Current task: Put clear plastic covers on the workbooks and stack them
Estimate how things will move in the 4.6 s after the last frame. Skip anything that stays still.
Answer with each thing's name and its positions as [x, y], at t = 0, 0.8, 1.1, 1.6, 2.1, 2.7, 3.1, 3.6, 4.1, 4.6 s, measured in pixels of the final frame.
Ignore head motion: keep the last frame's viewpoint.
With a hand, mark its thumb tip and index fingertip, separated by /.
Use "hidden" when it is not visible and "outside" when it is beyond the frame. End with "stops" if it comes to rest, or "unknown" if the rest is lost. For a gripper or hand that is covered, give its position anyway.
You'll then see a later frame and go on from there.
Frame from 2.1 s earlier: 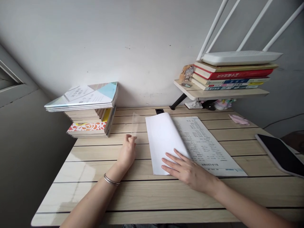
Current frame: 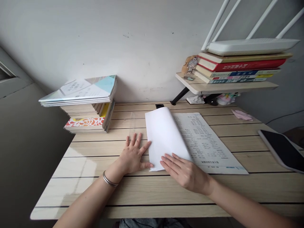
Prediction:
open workbook: [184, 140] [180, 143] [180, 145] [179, 145] [178, 146] [177, 145] [183, 139] [182, 141] stops
clear plastic book cover: [137, 136] [137, 148] [138, 150] [138, 149] [137, 150] [136, 148] [136, 148] [135, 138] stops
left hand: [153, 167]/[150, 141] [146, 138]/[142, 130] [145, 128]/[139, 118] [145, 128]/[140, 118] [145, 128]/[140, 118] [144, 127]/[140, 118] [143, 131]/[143, 125] [146, 158]/[144, 141] [147, 158]/[144, 141] [152, 172]/[151, 149]
right hand: [170, 169]/[161, 164] [152, 112]/[153, 112] [151, 115]/[153, 115] [151, 116]/[151, 117] [149, 118]/[150, 117] [149, 115]/[148, 115] [177, 179]/[164, 165] [176, 175]/[166, 168] [175, 178]/[164, 171] [176, 179]/[166, 172]

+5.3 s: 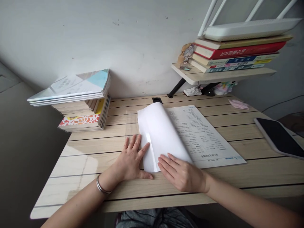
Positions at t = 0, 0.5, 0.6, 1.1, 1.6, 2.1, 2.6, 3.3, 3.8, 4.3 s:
open workbook: [178, 134] [177, 135] [177, 134] [175, 134] [173, 139] stops
clear plastic book cover: [136, 135] [138, 136] [138, 135] [137, 137] [137, 145] stops
right hand: [168, 173]/[159, 165] [166, 171]/[157, 163] [167, 170]/[158, 163] [163, 157]/[156, 150] [145, 109]/[148, 108] [145, 113]/[147, 114] [145, 114]/[146, 114] [143, 115]/[144, 114] [143, 114]/[144, 114] [145, 114]/[146, 114]

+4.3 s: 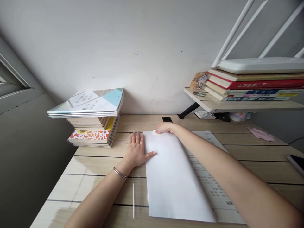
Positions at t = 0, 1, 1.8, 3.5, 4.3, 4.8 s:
open workbook: [188, 171] [187, 171] [194, 169] [189, 153] [189, 154] [191, 155]
clear plastic book cover: [146, 172] [145, 172] [147, 167] [149, 149] [148, 149] [150, 151]
left hand: [156, 153]/[143, 135] [156, 154]/[143, 135] [153, 156]/[148, 142] [163, 187]/[160, 162] [157, 185]/[156, 170] [163, 192]/[163, 195]
right hand: [155, 134]/[157, 133] [156, 131]/[158, 134] [193, 222]/[177, 200] [177, 183]/[171, 184] unknown

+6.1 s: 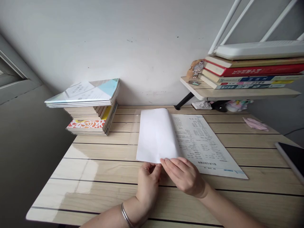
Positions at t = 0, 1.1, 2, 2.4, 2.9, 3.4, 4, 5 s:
open workbook: [177, 140] [174, 140] [173, 141] [172, 141] [170, 141] [169, 141] [170, 153] [175, 157]
clear plastic book cover: [143, 137] [143, 137] [142, 139] [141, 139] [140, 138] [141, 139] [143, 157] [147, 161]
left hand: [163, 162]/[159, 172] [163, 161]/[160, 169] [163, 161]/[161, 171] [163, 161]/[161, 170] [164, 167]/[161, 169] [126, 125]/[126, 128] [134, 129]/[132, 132] [145, 127]/[144, 127]
right hand: [166, 166]/[160, 163] [168, 166]/[160, 161] [167, 166]/[161, 163] [168, 165]/[161, 163] [168, 166]/[161, 162] [156, 112]/[155, 111] [149, 118]/[150, 119] [146, 126]/[147, 127]

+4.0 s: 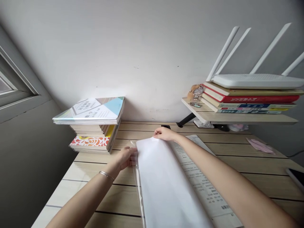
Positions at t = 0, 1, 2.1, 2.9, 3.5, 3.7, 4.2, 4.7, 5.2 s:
open workbook: [178, 177] [184, 183] [184, 184] [183, 182] [178, 176] [178, 177] [178, 176] [177, 176] [174, 174]
clear plastic book cover: [148, 181] [153, 187] [152, 187] [151, 185] [148, 178] [148, 179] [149, 182] [147, 182] [148, 178]
left hand: [139, 149]/[136, 151] [150, 146]/[149, 146] [153, 144]/[153, 143] [155, 143]/[154, 143] [148, 134]/[148, 136] [146, 134]/[145, 137] [164, 165]/[164, 152] [148, 178]/[139, 160] [146, 178]/[139, 161]
right hand: [153, 137]/[155, 137] [151, 145]/[152, 146] [155, 144]/[157, 145] [154, 142]/[157, 145] [155, 134]/[157, 137] [153, 135]/[154, 138] [162, 141]/[159, 134] [156, 163]/[155, 151] [172, 149]/[171, 142]

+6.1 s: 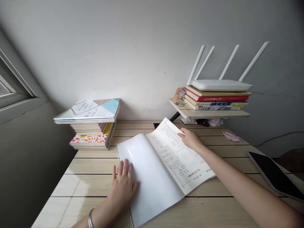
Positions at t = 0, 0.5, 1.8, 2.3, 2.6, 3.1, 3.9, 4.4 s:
open workbook: [161, 161] [152, 137] [154, 143] stops
clear plastic book cover: [143, 177] [152, 158] [157, 162] stops
left hand: [136, 180]/[132, 165] [179, 204]/[167, 177] [129, 175]/[135, 174] [130, 171]/[137, 170] [130, 172]/[136, 171] [129, 174]/[136, 172] [128, 173]/[136, 173] [146, 171]/[155, 161]
right hand: [178, 134]/[179, 137] [145, 111]/[143, 113] [147, 176]/[146, 177] [143, 177]/[143, 179] [144, 176]/[144, 181] [139, 176]/[140, 180] [143, 183]/[142, 186] [140, 183]/[141, 187]

